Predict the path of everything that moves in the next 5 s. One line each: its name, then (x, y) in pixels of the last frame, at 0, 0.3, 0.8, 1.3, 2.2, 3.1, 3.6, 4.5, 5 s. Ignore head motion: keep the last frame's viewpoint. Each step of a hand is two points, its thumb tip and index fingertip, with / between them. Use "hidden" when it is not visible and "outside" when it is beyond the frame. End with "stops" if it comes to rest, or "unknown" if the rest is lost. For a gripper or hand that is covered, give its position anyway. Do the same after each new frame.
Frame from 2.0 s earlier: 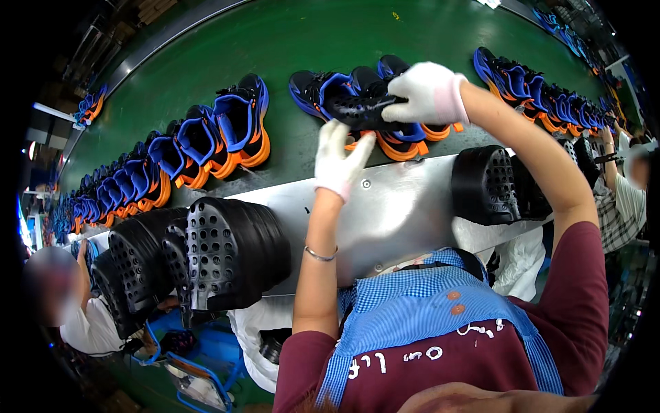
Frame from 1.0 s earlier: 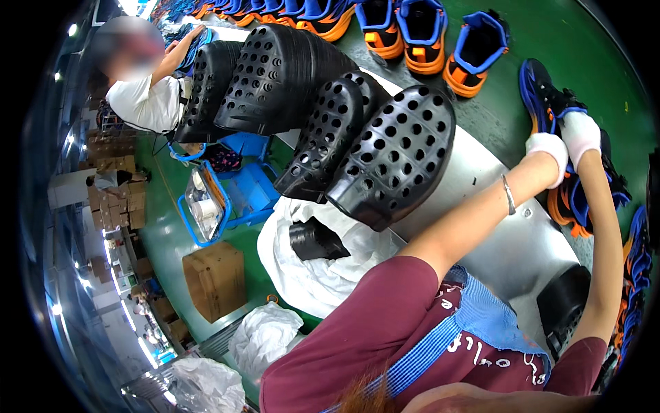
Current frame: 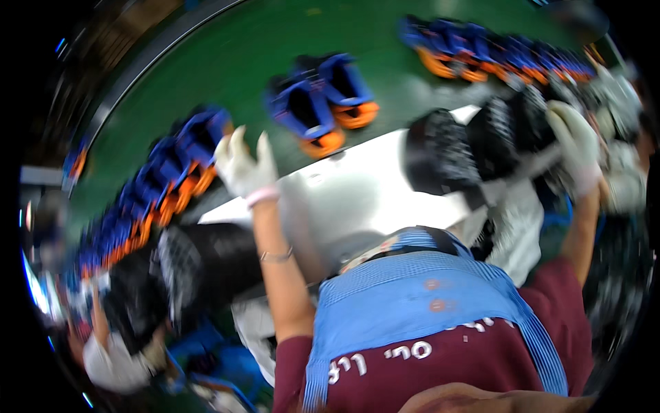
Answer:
black, blue and orange sneaker: (302, 119) (302, 119) (302, 119) (302, 119) (302, 119) (284, 119) (286, 121) (244, 132) (170, 178)
black perforated shoe insert: hidden (530, 106) (524, 110) (532, 95) (322, 130) hidden hidden hidden hidden
left hand: (263, 136)/(241, 130) (317, 140)/(305, 132) (327, 136)/(312, 126) (313, 122)/(291, 109) (314, 141)/(305, 136) (336, 137)/(328, 142) (338, 143)/(323, 139) (280, 138)/(272, 141) (321, 127)/(306, 113)
right hand: (553, 117)/(551, 107) (556, 117)/(559, 104) (544, 129)/(552, 119) (552, 125)/(559, 110) (342, 140)/(358, 119) (302, 122)/(299, 116) (301, 118)/(296, 114) (565, 93)/(564, 88) (559, 99)/(565, 92)

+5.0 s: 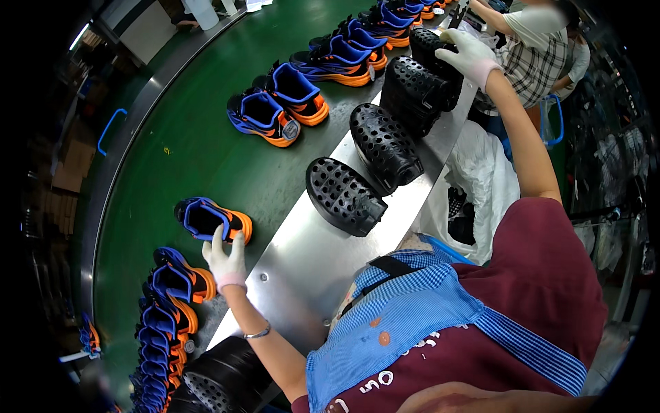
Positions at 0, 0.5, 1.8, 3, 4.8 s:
black, blue and orange sneaker: (212, 221) (212, 221) (204, 229) (200, 245) (185, 283)
black perforated shoe insert: (431, 50) (430, 32) (223, 213) hidden hidden
left hand: (237, 235)/(221, 228) (240, 229)/(217, 225) (250, 230)/(231, 223) (227, 246)/(216, 247) (282, 158)/(243, 151)
right hand: (439, 50)/(444, 35) (443, 40)/(452, 24) (217, 206)/(233, 184) (256, 187)/(245, 168) (430, 70)/(412, 42)

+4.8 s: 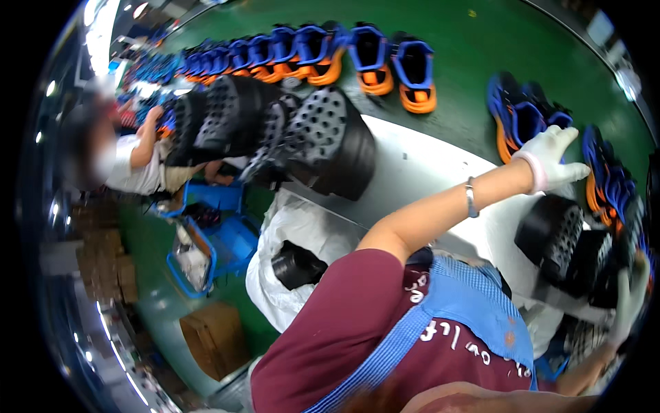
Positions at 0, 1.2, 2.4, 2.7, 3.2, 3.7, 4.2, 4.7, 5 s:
black, blue and orange sneaker: (515, 117) (501, 107) (494, 101) (494, 100) (463, 93) (458, 90) stops
black, blue and orange sneaker: (549, 112) (549, 112) (549, 112) (549, 112) (549, 112) (549, 112) (530, 129) (524, 119) (524, 119)
black perforated shoe insert: (629, 237) (517, 121) hidden hidden hidden hidden hidden hidden hidden
black perforated shoe insert: hidden hidden hidden hidden hidden (632, 282) (629, 282) (636, 285) (605, 195)
left hand: (581, 174)/(569, 129) (514, 161)/(510, 143) (510, 163)/(498, 152) (509, 156)/(503, 145) (469, 124)/(452, 114) (521, 157)/(527, 138) (527, 155)/(526, 147) (525, 159)/(527, 138) (562, 184)/(560, 145)
right hand: (625, 276)/(638, 257) (525, 127)/(540, 131) (505, 124)/(503, 115) (495, 102)/(499, 106) (623, 209)/(622, 209) (624, 291)/(629, 291) (626, 290)/(633, 295) unknown

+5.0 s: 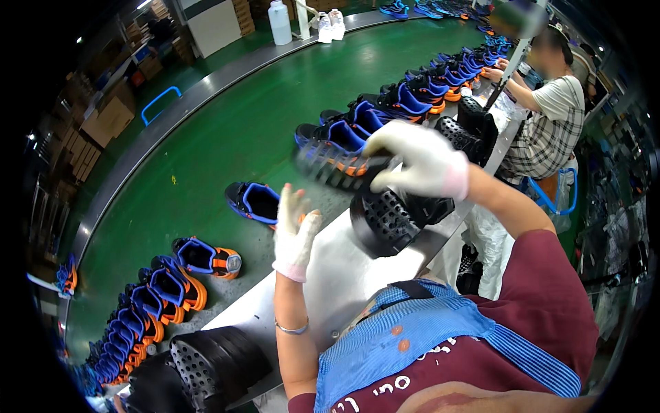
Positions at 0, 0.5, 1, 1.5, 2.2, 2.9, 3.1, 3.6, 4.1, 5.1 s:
black, blue and orange sneaker: (260, 204) (260, 204) (255, 205) (254, 207) (224, 225) (209, 245) stops
black, blue and orange sneaker: (330, 141) (330, 141) (330, 141) (330, 141) (330, 141) (332, 147) (322, 151) (318, 164) (316, 179) (301, 165)
black perforated shoe insert: (338, 167) (288, 228) (276, 198) hidden hidden hidden hidden hidden hidden hidden
black perforated shoe insert: hidden hidden hidden hidden hidden (460, 137) (460, 137) (460, 137) (465, 135) (311, 189)
left hand: (314, 213)/(288, 186) (281, 226)/(287, 216) (307, 224)/(287, 211) (305, 217)/(295, 221) (248, 234)/(232, 230) (363, 166)/(348, 145) (375, 161)/(357, 146) (356, 169)/(345, 154) (289, 149)/(294, 163) (289, 170)/(293, 164)
right hand: (379, 182)/(372, 151) (317, 230)/(324, 213) (281, 190)/(294, 179) (256, 212)/(262, 210) (392, 131)/(388, 120) (476, 149)/(476, 132) (478, 150)/(478, 131) (479, 142)/(481, 130) (485, 146)/(486, 132) (334, 199)/(340, 182)

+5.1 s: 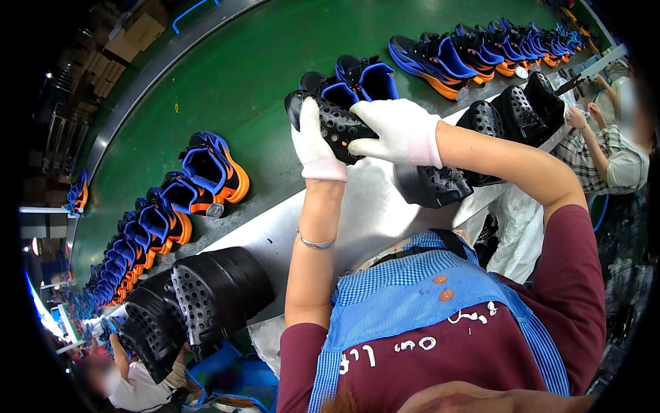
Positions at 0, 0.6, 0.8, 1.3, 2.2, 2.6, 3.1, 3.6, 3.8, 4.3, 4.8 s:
black, blue and orange sneaker: (328, 93) (328, 93) (328, 93) (322, 108) (312, 113) (312, 113) (307, 107) (301, 105) (299, 106) (308, 106) (319, 122)
black perforated shoe insert: (332, 124) (349, 131) (345, 132) (360, 116) (336, 142) (348, 118) hidden hidden hidden hidden hidden
left hand: (307, 101)/(315, 92) (322, 123)/(330, 112) (319, 126)/(332, 111) (351, 140)/(338, 133) (300, 104)/(313, 114) (333, 136)/(326, 133) (359, 130)/(347, 129) (359, 138)/(349, 137) (357, 136)/(346, 136) (352, 140)/(338, 141) (311, 119)/(277, 104)
right hand: (355, 146)/(367, 125) (376, 135)/(384, 115) (357, 146)/(372, 123) (359, 109)/(380, 99) (348, 164)/(363, 143) (352, 122)/(372, 108) (323, 109)/(324, 107) (327, 111)/(324, 109) (330, 114)/(324, 112) (323, 112)/(319, 107) (514, 91)/(509, 82)

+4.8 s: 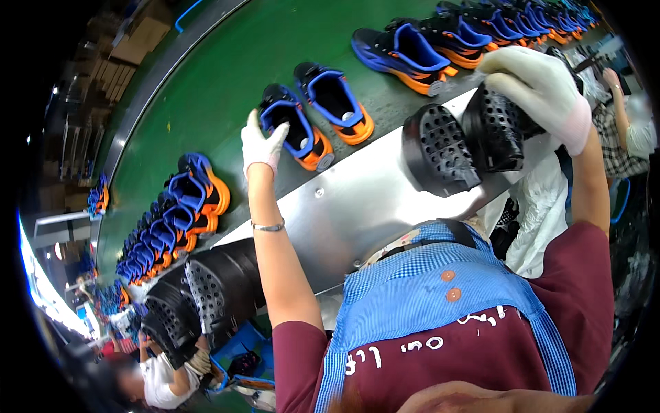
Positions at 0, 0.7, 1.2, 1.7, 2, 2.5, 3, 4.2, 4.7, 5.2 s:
black, blue and orange sneaker: (294, 128) (278, 144) (281, 140) (268, 147) stops
black, blue and orange sneaker: (334, 102) (334, 102) (334, 102) (334, 102) (334, 102) (303, 112) (300, 110) (294, 119) (297, 114) (297, 114)
black, blue and orange sneaker: (402, 59) (402, 59) (402, 59) (402, 59) (402, 59) (402, 59) (402, 59) (402, 59) (402, 59) (344, 82)
black perforated shoe insert: hidden (558, 72) (558, 74) (375, 113) (314, 146) (330, 125) hidden hidden hidden hidden
left hand: (286, 126)/(254, 115) (275, 142)/(262, 131) (273, 134)/(258, 129) (319, 141)/(326, 95) (310, 148)/(324, 127) (348, 149)/(331, 132) (352, 133)/(342, 128) (315, 138)/(302, 131) (389, 105)/(380, 84) (352, 101)/(345, 97)
right hand: (493, 78)/(488, 65) (566, 85)/(574, 78) (563, 81)/(575, 75) (424, 130)/(423, 91) (355, 157)/(363, 130) (354, 123)/(378, 105) (317, 120)/(334, 109) (474, 54)/(474, 48) (548, 103)/(553, 87) (550, 108)/(560, 96)

